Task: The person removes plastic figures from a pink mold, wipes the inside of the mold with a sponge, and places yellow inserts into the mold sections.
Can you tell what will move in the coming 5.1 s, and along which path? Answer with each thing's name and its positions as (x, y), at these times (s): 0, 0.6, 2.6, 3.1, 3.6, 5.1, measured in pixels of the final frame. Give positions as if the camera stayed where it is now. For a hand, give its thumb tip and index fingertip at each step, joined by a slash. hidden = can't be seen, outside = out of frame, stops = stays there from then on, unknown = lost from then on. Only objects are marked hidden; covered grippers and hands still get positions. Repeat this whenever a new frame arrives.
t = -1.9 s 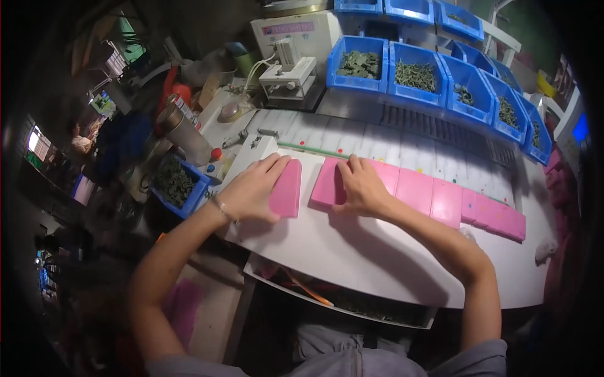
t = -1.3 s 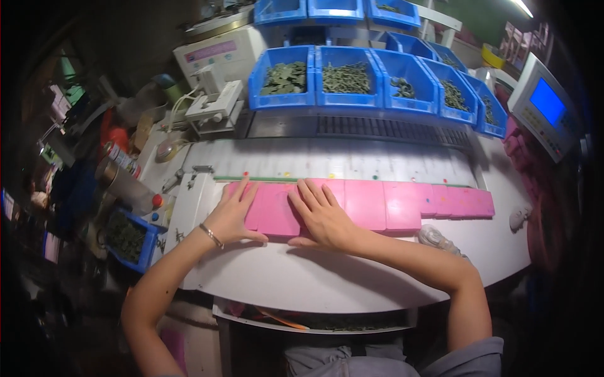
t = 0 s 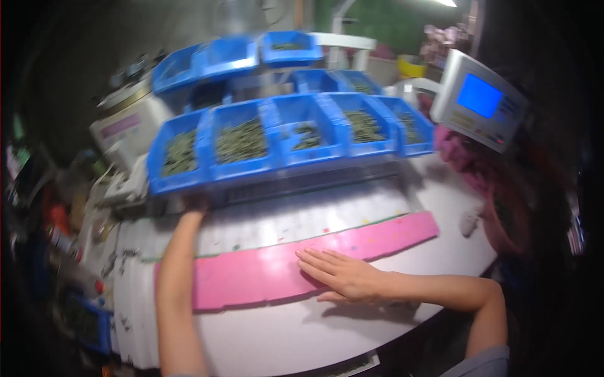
large pink mold with yellow cavities: (342, 247) (342, 247) (342, 247) (329, 274) (302, 335) (298, 334)
small pink mold: hidden (199, 229) outside outside stops
left hand: (208, 182)/(200, 174) (191, 237)/(183, 218) outside (213, 375)/(211, 356) (313, 362)/(292, 304) (276, 323)/(280, 330)
right hand: (318, 297)/(301, 262) (470, 153)/(470, 138) (387, 241)/(382, 218) (344, 297)/(316, 245) (299, 362)/(297, 295) (307, 330)/(302, 320)

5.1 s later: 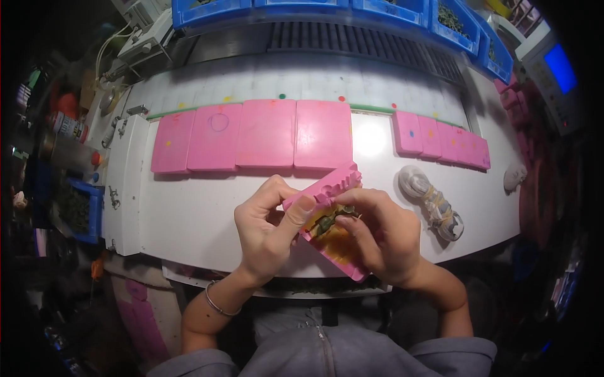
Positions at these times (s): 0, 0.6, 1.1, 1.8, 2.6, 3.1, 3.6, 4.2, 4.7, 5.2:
large pink mold with yellow cavities: (330, 221) (303, 181) stops
green molded figure cluster: (330, 221) (361, 184) (335, 237) (358, 262) (330, 237) (348, 254) (364, 264) (366, 264) (368, 270) (356, 287)
yellow three-pronged insert: hidden (367, 134) (383, 189) (392, 239) (395, 203) stops
yellow three-pronged insert: hidden (310, 221) hidden hidden (345, 255) (365, 252) (384, 250) (397, 245) (396, 237) (400, 235)
left hand: (307, 196)/(307, 210) (245, 148)/(259, 144) (347, 252)/(350, 238) (374, 273)/(371, 275) (321, 247)/(329, 177) (372, 266)/(368, 249) (384, 270)/(380, 266) (383, 265)/(381, 258) (375, 274)/(372, 277) (365, 301)/(367, 289)
right hand: (344, 219)/(344, 201) (376, 202)/(391, 180) (346, 211)/(360, 208) (412, 194)/(395, 225) (368, 226)/(356, 221) (359, 233)/(370, 235) (402, 207)/(390, 239) (425, 199)/(399, 236) (421, 190)/(403, 223) (422, 188)/(410, 216)

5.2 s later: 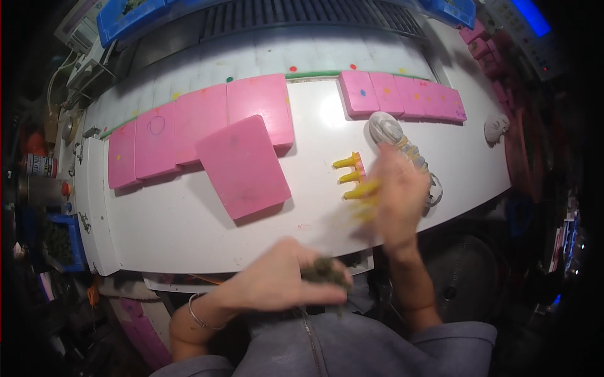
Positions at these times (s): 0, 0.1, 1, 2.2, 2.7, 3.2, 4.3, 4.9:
large pink mold with yellow cavities: (243, 168) (243, 168) (243, 168) (243, 168) (249, 170) (235, 204) (277, 191) (277, 188)
green molded figure cluster: (326, 273) (303, 269) (300, 234) (293, 244) (501, 138) hidden hidden hidden
yellow three-pronged insert: (366, 209) (399, 197) (345, 214) stops
white cloth dabber tied with rubber bands: (406, 156) (406, 156) (406, 156) (406, 156) (406, 156) (406, 156) (323, 236) (327, 212)
left hand: (337, 288)/(339, 274) (319, 285)/(324, 271) (279, 243)/(282, 218) (275, 246)/(282, 237) (248, 195)/(217, 138) (232, 209)/(226, 186) (309, 246)/(265, 174) (309, 247)/(266, 176)
right hand: (379, 152)/(372, 186) (400, 151)/(391, 181) (340, 226)/(333, 215) (336, 267)/(340, 268) (508, 156)/(504, 153) (528, 147)/(527, 140) (362, 249)/(321, 232) (349, 230)/(303, 208)

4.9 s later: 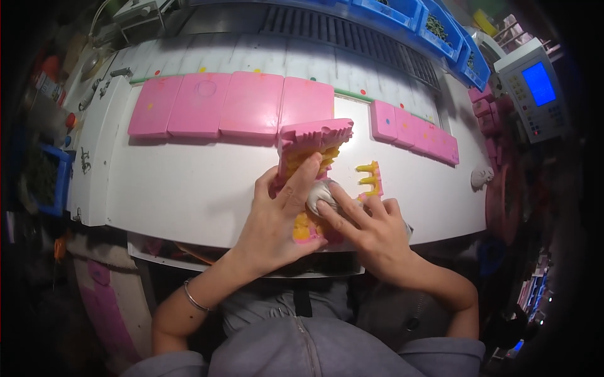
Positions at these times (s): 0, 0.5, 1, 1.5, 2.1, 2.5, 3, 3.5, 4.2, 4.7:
large pink mold with yellow cavities: (310, 179) (310, 186) (308, 174) (307, 169) (313, 170) (308, 172) (313, 176) (314, 192) (316, 204) (317, 204)
yellow three-pronged insert: (360, 214) (360, 214) (360, 214) (360, 214) (360, 214) (360, 214) (360, 214) (355, 214) (333, 176) (339, 181)
white cloth dabber tied with rubber bands: (349, 207) (339, 215) (335, 230) (349, 149) (335, 151) (335, 139) (421, 163) (427, 191) stops
left hand: (319, 240)/(315, 163) (308, 252)/(295, 155) (306, 242)/(293, 131) (300, 218)/(269, 116) (311, 207)/(264, 109) (307, 207)/(259, 108) (304, 219)/(268, 108) (303, 243)/(279, 120) (312, 256)/(289, 144) (311, 257)/(307, 153)
right hand: (356, 231)/(326, 202) (331, 236)/(305, 208) (342, 254)/(313, 230) (352, 176)/(326, 153) (331, 174)/(299, 157) (327, 165)/(299, 144) (412, 184)/(404, 155) (354, 228)/(363, 204) (330, 190)/(340, 179) (337, 192)/(351, 192)

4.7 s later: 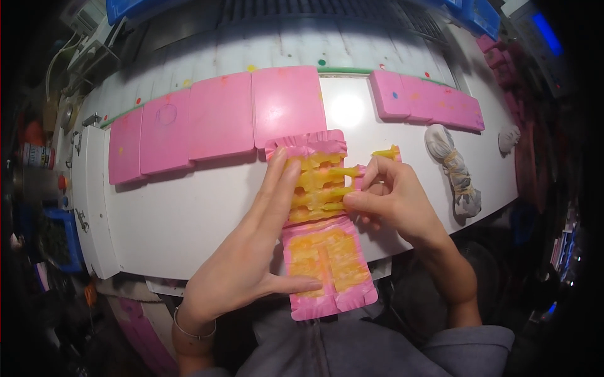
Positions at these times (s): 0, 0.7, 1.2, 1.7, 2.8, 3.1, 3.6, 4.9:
large pink mold with yellow cavities: (318, 223) (316, 224) (317, 226) (315, 227) (316, 227) (317, 227) (321, 232) (321, 245)
yellow three-pronged insert: (340, 190) (328, 185) (333, 183) (327, 187) (329, 190) (332, 189) (328, 202) hidden
left hand: (321, 282)/(293, 162) (319, 294)/(311, 174) (319, 291)/(329, 197) (322, 295)/(334, 209) (322, 295)/(336, 214) (322, 294)/(337, 214) (322, 287)/(309, 178) (300, 221)/(297, 189)
right hand: (344, 197)/(362, 191) (336, 188)/(348, 184) (338, 185)/(336, 177) (337, 189)/(332, 185) (340, 177)/(342, 175) (343, 178)/(344, 174) (359, 218)/(347, 197) (321, 233)/(295, 214)

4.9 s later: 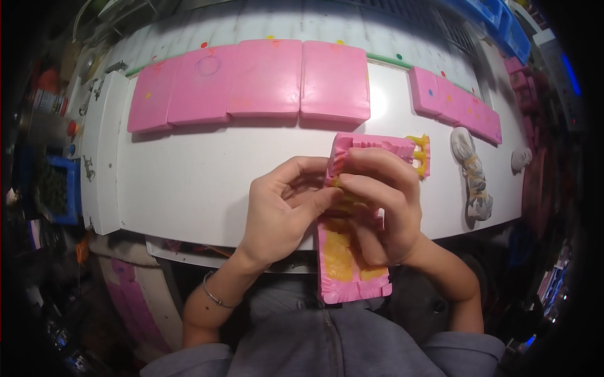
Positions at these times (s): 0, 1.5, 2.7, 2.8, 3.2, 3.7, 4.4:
large pink mold with yellow cavities: (354, 219) (355, 225) (351, 230) (351, 231) (349, 231) (340, 236) (343, 229)
yellow three-pronged insert: hidden (367, 199) (366, 200) (367, 200) (368, 201) (357, 211) (359, 204)
left hand: (336, 191)/(337, 160) (353, 190)/(351, 168) (333, 229)/(328, 184) (337, 230)/(331, 186) (339, 235)/(330, 192) (309, 241)/(314, 172) (317, 204)/(319, 175)
right hand: (353, 207)/(340, 180) (386, 179)/(383, 160) (347, 230)/(367, 133) (349, 227)/(362, 136) (357, 211)/(358, 151) (337, 233)/(355, 146) (331, 231)/(363, 148)

